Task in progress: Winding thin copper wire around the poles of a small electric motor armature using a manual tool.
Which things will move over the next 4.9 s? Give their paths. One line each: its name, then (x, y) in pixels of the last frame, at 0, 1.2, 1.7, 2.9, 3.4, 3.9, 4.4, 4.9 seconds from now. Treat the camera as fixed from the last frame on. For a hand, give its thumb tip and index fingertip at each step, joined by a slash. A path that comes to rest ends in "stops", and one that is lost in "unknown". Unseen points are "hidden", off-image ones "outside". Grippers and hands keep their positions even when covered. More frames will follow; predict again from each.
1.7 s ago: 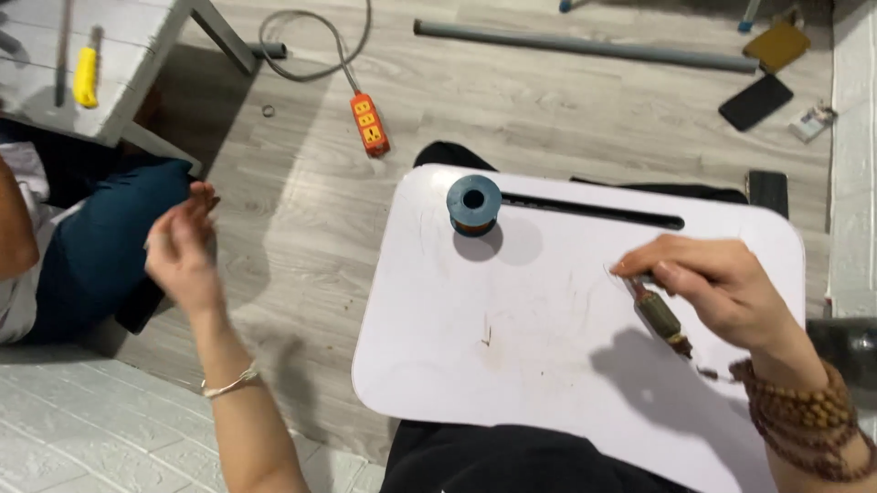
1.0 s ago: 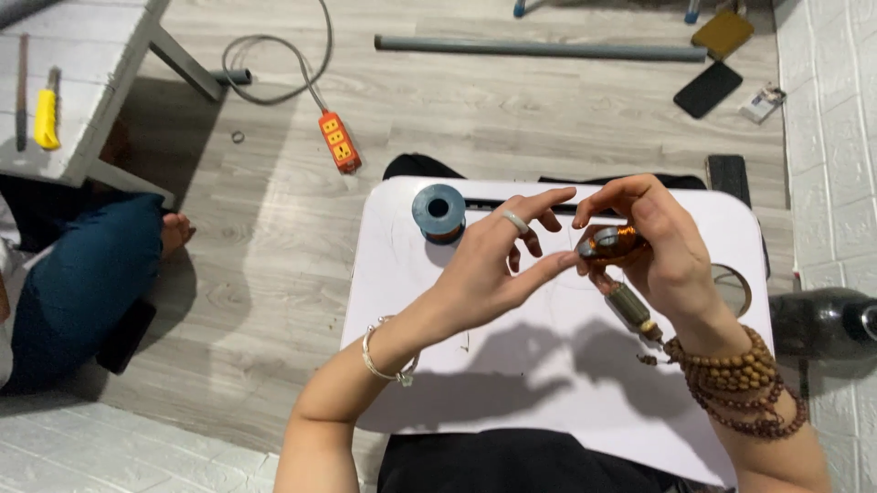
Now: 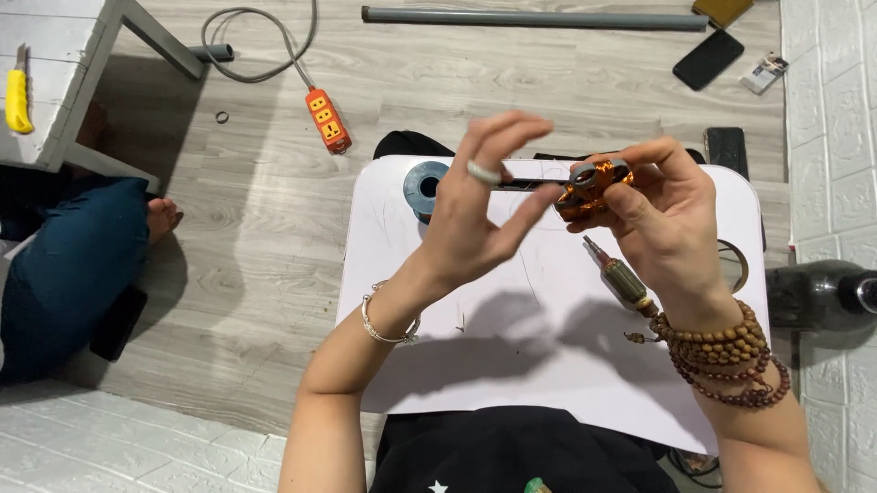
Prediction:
copper-wound metal armature core: (593, 189) (617, 214) (582, 251) (602, 197) (627, 169) (644, 150) (604, 169) (642, 148)
left hand: (556, 190)/(546, 132) (563, 238)/(563, 243) (536, 228)/(559, 227) (567, 220)/(567, 192) (576, 257)/(590, 245) (570, 273)/(572, 258) (570, 242)/(568, 241) (542, 254)/(544, 259)
right hand: (614, 192)/(616, 165) (644, 210)/(621, 180) (559, 270)/(564, 237) (589, 197)/(608, 177) unknown

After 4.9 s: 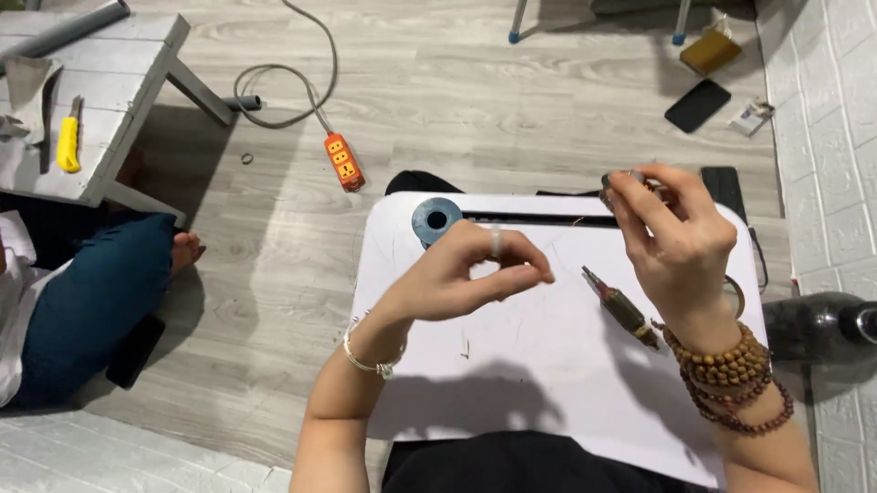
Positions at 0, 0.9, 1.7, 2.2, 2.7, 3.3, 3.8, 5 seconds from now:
copper-wound metal armature core: (625, 186) (638, 188) (727, 161) hidden hidden (632, 260) (618, 246) (574, 213)
left hand: (535, 278)/(538, 283) (475, 282)/(506, 262) (284, 142)/(213, 104) (279, 158)/(271, 111) (324, 151)/(352, 143) (610, 288)/(638, 224) (602, 270)/(621, 219) (572, 223)/(576, 197)
right hand: (610, 185)/(614, 175) (617, 182)/(616, 178) (735, 138)/(736, 127) unknown

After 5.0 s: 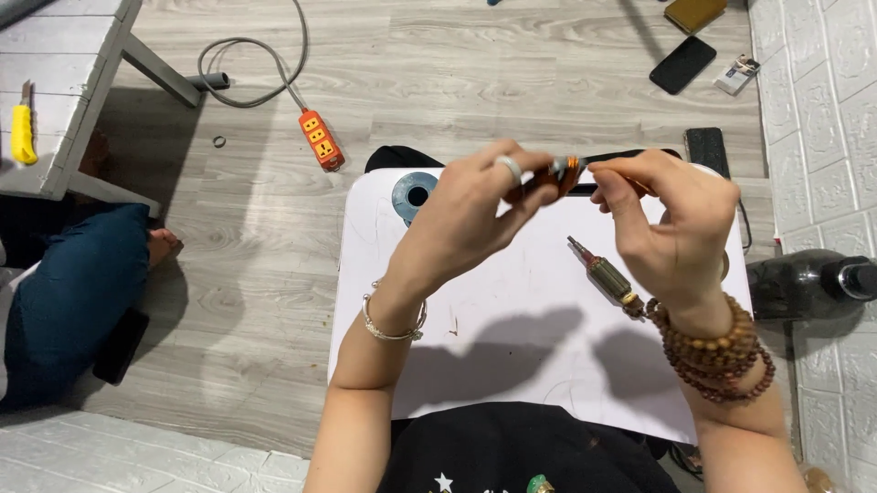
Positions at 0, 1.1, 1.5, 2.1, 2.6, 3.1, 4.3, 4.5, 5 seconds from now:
copper-wound metal armature core: (551, 178) (543, 108) (514, 208) (542, 176) (515, 175) (524, 115) (537, 134) (548, 190) (531, 170)
left hand: (549, 188)/(552, 161) (523, 121)/(515, 99) (518, 196)/(521, 195) (519, 168)/(531, 142) (520, 183)/(512, 172) (492, 126)/(495, 109) (511, 131)/(508, 126) (530, 172)/(531, 166) (533, 181)/(522, 168)
right hand: (603, 163)/(595, 171) (550, 186)/(534, 205) (545, 170)/(539, 190) (541, 181)/(544, 207) (559, 175)/(554, 188) (558, 181)/(534, 206) (543, 175)/(531, 198) (549, 178)/(541, 198) (578, 146)/(569, 163)

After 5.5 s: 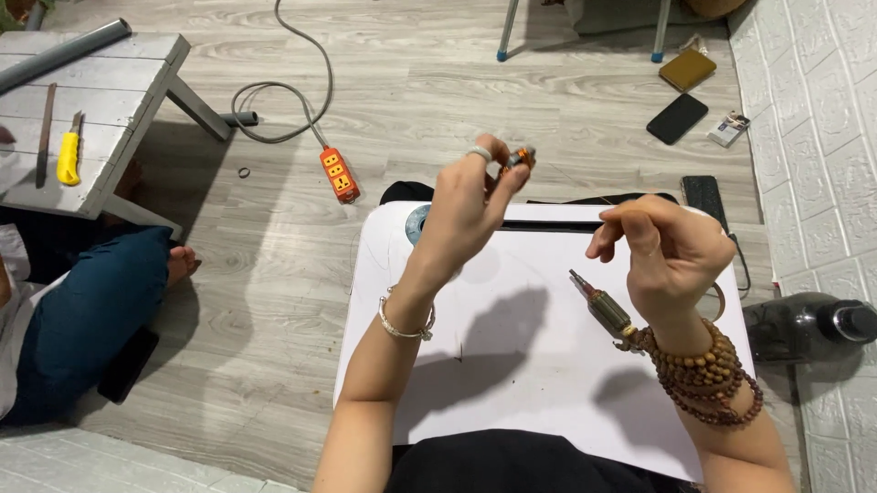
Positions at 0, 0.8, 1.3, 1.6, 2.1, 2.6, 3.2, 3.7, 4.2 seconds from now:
copper-wound metal armature core: (517, 162) (530, 270) (504, 179) (487, 131) (540, 253) (541, 161) (538, 174) (532, 232) (559, 190)
left hand: (521, 168)/(506, 169) (546, 259)/(537, 255) (502, 167)/(488, 172) (468, 131)/(462, 129) (540, 231)/(539, 227) (522, 161)/(518, 155) (519, 181)/(517, 170) (536, 218)/(531, 217) (559, 195)/(551, 188)
right hand: (629, 212)/(602, 220) (607, 158)/(579, 184) (658, 201)/(614, 230) (593, 229)/(557, 262) (609, 156)/(587, 196) (583, 197)/(541, 205) (538, 212)/(525, 236) (558, 192)/(552, 227) (566, 214)/(563, 230)

